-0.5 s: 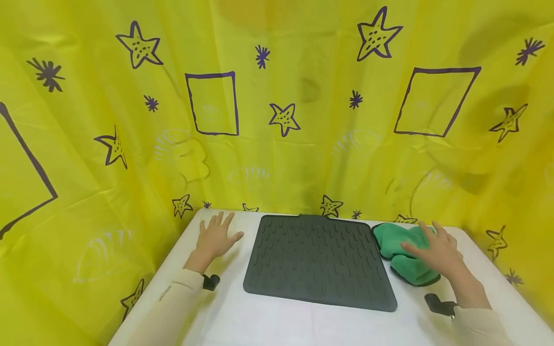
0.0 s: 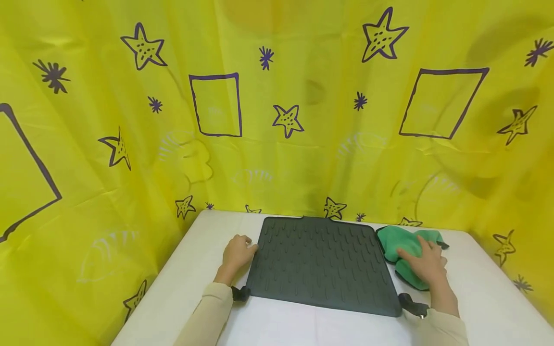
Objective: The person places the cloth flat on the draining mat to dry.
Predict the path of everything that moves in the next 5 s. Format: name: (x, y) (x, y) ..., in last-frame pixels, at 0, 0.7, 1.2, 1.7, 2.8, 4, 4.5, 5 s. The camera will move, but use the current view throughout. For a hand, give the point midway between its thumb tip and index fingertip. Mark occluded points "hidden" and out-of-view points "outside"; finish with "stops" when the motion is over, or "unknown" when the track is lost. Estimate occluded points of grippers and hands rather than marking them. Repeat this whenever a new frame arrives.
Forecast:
green cloth with black trim: (409, 253) (410, 252) (409, 250) (401, 229) (337, 225) (316, 247) stops
left hand: (258, 245) (260, 250) (259, 251) (260, 252) (259, 251) (260, 250) (274, 246) (288, 252)
right hand: (416, 241) (419, 254) (423, 247) (420, 229) (355, 224) (325, 250) (350, 252) (356, 262)

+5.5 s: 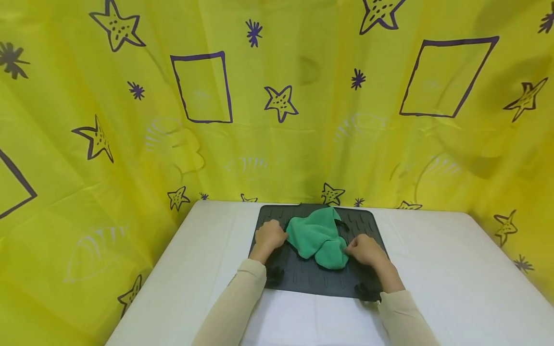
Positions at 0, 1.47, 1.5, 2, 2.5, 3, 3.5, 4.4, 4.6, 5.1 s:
green cloth with black trim: (318, 237) (318, 236) (317, 236) (317, 235) (317, 236) (321, 230) (324, 239) (325, 244) (324, 245) (321, 249)
left hand: (287, 237) (267, 230) (267, 230) (268, 229) (267, 229) (269, 230) (268, 249) (274, 240) (271, 243) (265, 249)
right hand: (356, 255) (387, 234) (386, 236) (362, 257) (356, 256) (379, 237) (379, 244) (376, 260) (376, 258) (378, 266)

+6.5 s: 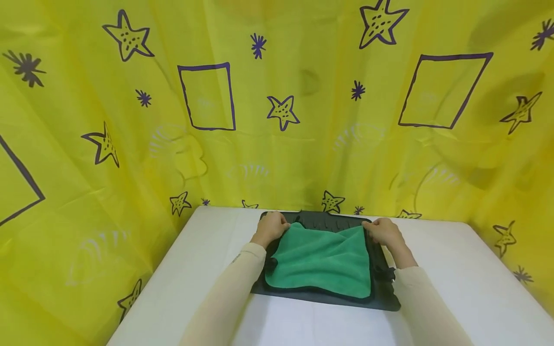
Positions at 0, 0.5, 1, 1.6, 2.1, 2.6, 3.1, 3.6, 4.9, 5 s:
green cloth with black trim: (321, 259) (321, 261) (321, 261) (321, 252) (321, 254) (320, 249) (320, 253) (320, 252) (320, 246) (320, 246)
left hand: (292, 230) (296, 233) (292, 235) (285, 212) (288, 217) (288, 207) (283, 221) (277, 245) (276, 266) (275, 267)
right hand: (372, 232) (372, 239) (372, 237) (370, 222) (364, 222) (365, 212) (365, 228) (371, 252) (372, 265) (374, 266)

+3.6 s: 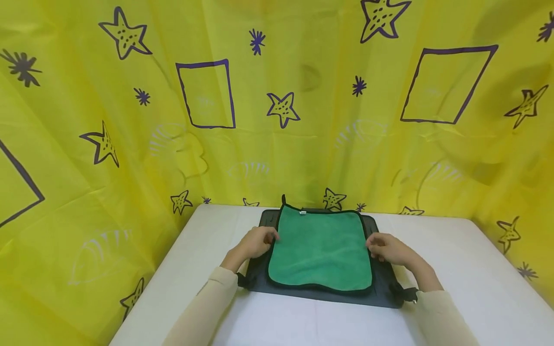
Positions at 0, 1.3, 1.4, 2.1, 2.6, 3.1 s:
left hand: (278, 243) (278, 264) (277, 266) (275, 276) (282, 259) (281, 258)
right hand: (373, 250) (374, 263) (376, 264) (381, 279) (374, 262) (371, 267)

